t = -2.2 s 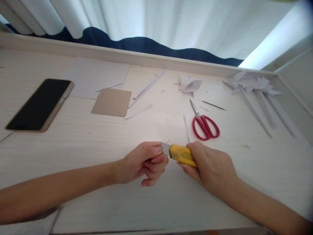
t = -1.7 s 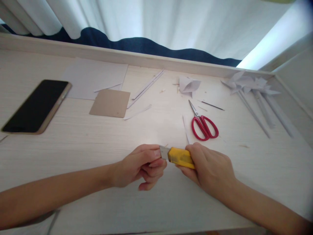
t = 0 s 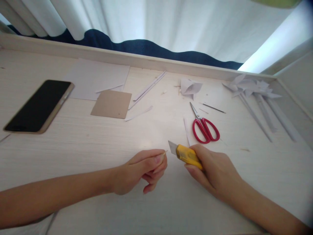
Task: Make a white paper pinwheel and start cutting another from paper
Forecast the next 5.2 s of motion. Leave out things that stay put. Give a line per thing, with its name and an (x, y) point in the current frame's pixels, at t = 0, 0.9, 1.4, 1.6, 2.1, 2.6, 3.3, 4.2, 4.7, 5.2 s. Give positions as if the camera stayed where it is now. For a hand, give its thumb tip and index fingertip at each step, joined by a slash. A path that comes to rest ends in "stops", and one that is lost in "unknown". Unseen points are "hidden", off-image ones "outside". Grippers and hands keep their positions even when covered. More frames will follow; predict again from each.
yellow utility knife: (187, 155) (193, 142) (182, 161) (181, 162) (181, 157) (181, 158) (192, 137) (183, 157) (182, 153) (193, 136)
small wooden stick: (165, 153) (166, 152) (164, 148) (165, 149) (164, 148) (163, 146) (167, 164) (166, 146) stops
left hand: (167, 156)/(154, 171) (165, 156)/(153, 170) (163, 153)/(157, 168) (164, 155)/(158, 170) (165, 155)/(157, 172) (161, 152)/(155, 169) (165, 161)/(156, 177) (165, 153)/(159, 167) (165, 153)/(158, 166) (163, 149)/(157, 164)
right hand: (186, 165)/(190, 159) (191, 154)/(194, 148) (181, 171)/(186, 164) (180, 171)/(187, 164) (184, 162)/(192, 158) (181, 166)/(187, 160) (189, 151)/(197, 150) (182, 165)/(189, 160) (181, 162)/(192, 158) (193, 145)/(202, 143)

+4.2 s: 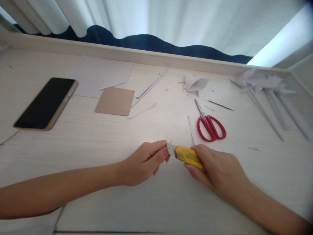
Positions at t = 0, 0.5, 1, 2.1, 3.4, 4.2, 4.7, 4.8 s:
yellow utility knife: (187, 155) (186, 152) (198, 134) (186, 153) (184, 155) (198, 135) (193, 137) (190, 136)
small wooden stick: (169, 144) (169, 143) (169, 142) hidden (168, 143) (170, 148) stops
red-handled scissors: (208, 123) (208, 123) (208, 123) (208, 123) (208, 123) (212, 94) (211, 80) (211, 80)
right hand: (187, 164)/(193, 158) (186, 161)/(196, 157) (198, 143)/(207, 142) (185, 163)/(192, 159) (184, 163)/(189, 160) (197, 145)/(202, 143) (179, 146)/(179, 145) (175, 146)/(177, 144)

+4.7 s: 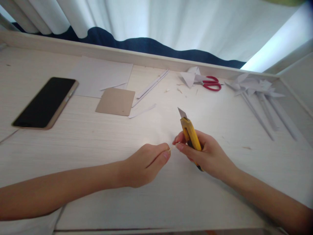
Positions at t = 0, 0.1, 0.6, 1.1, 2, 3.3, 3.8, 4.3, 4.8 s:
yellow utility knife: (191, 136) (189, 135) (190, 134) (191, 131) (180, 152) (181, 152) (181, 153) (184, 150) (187, 137)
small wooden stick: (171, 148) (170, 149) (170, 149) (168, 145) (165, 142) (166, 143) (166, 144) (168, 156) (171, 169)
left hand: (169, 152)/(164, 166) (169, 152)/(163, 166) (170, 152)/(170, 168) (168, 150)/(159, 167) (166, 148)/(157, 163) (164, 151)/(157, 164) (165, 152)/(155, 166) (166, 149)/(156, 165) (168, 162)/(156, 180)
right hand: (178, 144)/(178, 143) (175, 145)/(177, 143) (173, 147)/(180, 143) (175, 141)/(180, 139) (177, 159)/(184, 157) (177, 161)/(186, 156) (178, 158)/(187, 154) (181, 158)/(187, 153) (184, 151)/(191, 147)

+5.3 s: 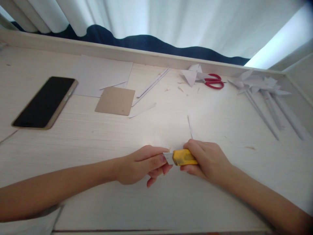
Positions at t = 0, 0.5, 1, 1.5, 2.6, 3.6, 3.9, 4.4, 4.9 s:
yellow utility knife: (184, 157) (185, 151) (186, 159) (186, 151) (199, 140) (193, 148) (186, 160) (186, 154) (186, 154)
small wooden stick: (168, 151) (167, 160) (169, 151) (170, 157) (170, 158) (171, 153) (171, 155) (171, 148) (171, 148)
left hand: (173, 158)/(164, 173) (172, 169)/(156, 181) (175, 162)/(166, 176) (176, 170)/(161, 187) (174, 166)/(158, 180) (174, 162)/(162, 176) (173, 164)/(166, 176) (172, 159)/(162, 171) (174, 164)/(158, 177)
right hand: (180, 168)/(186, 155) (185, 154)/(192, 148) (182, 169)/(188, 157) (184, 158)/(189, 150) (196, 145)/(198, 142) (189, 158)/(194, 150) (182, 171)/(191, 159) (180, 165)/(195, 155) (183, 160)/(197, 151)

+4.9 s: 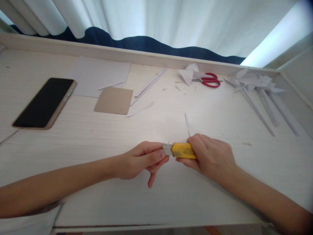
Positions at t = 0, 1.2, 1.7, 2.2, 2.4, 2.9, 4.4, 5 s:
yellow utility knife: (183, 150) (183, 159) (204, 135) (191, 157) (190, 152) (194, 143) (182, 156) (193, 134)
small wooden stick: (167, 144) hidden (167, 160) (172, 167) (170, 166) (171, 153) (165, 148) (166, 146)
left hand: (169, 158)/(155, 171) (174, 167)/(160, 183) (173, 172)/(156, 186) (176, 174)/(161, 191) (174, 170)/(173, 186) (172, 158)/(168, 173) (163, 157)/(159, 169) (165, 151)/(165, 162)
right hand: (180, 156)/(194, 148) (180, 169)/(187, 157) (195, 139)/(199, 136) (176, 172)/(171, 167) (174, 169)/(174, 169) (180, 155)/(177, 148) (177, 166)/(190, 159) (191, 141)/(201, 141)

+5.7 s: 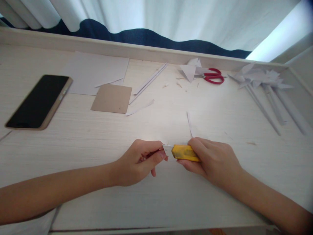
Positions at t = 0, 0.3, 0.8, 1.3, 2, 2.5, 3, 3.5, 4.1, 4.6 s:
yellow utility knife: (184, 153) (185, 150) (195, 132) (190, 146) (185, 153) (185, 152) (186, 145) (202, 135) (192, 153) (209, 143)
small wooden stick: (166, 147) (166, 147) (167, 146) (166, 143) (166, 146) (166, 146) (166, 150) (168, 151) (172, 163) (173, 154)
left hand: (165, 154)/(165, 164) (165, 152)/(164, 163) (166, 152)/(163, 164) (167, 151)/(165, 162) (167, 154)/(166, 163) (166, 154)/(158, 166) (168, 156)/(158, 170) (172, 158)/(162, 169) (175, 172)/(167, 176) (169, 161)/(169, 171)
right hand: (179, 160)/(193, 155) (179, 157)/(193, 152) (191, 140)/(204, 140) (184, 152)/(196, 149) (180, 160)/(194, 155) (180, 159)/(194, 154) (183, 148)/(199, 146) (186, 145)/(194, 145) (181, 161)/(178, 163) (191, 148)/(191, 149)

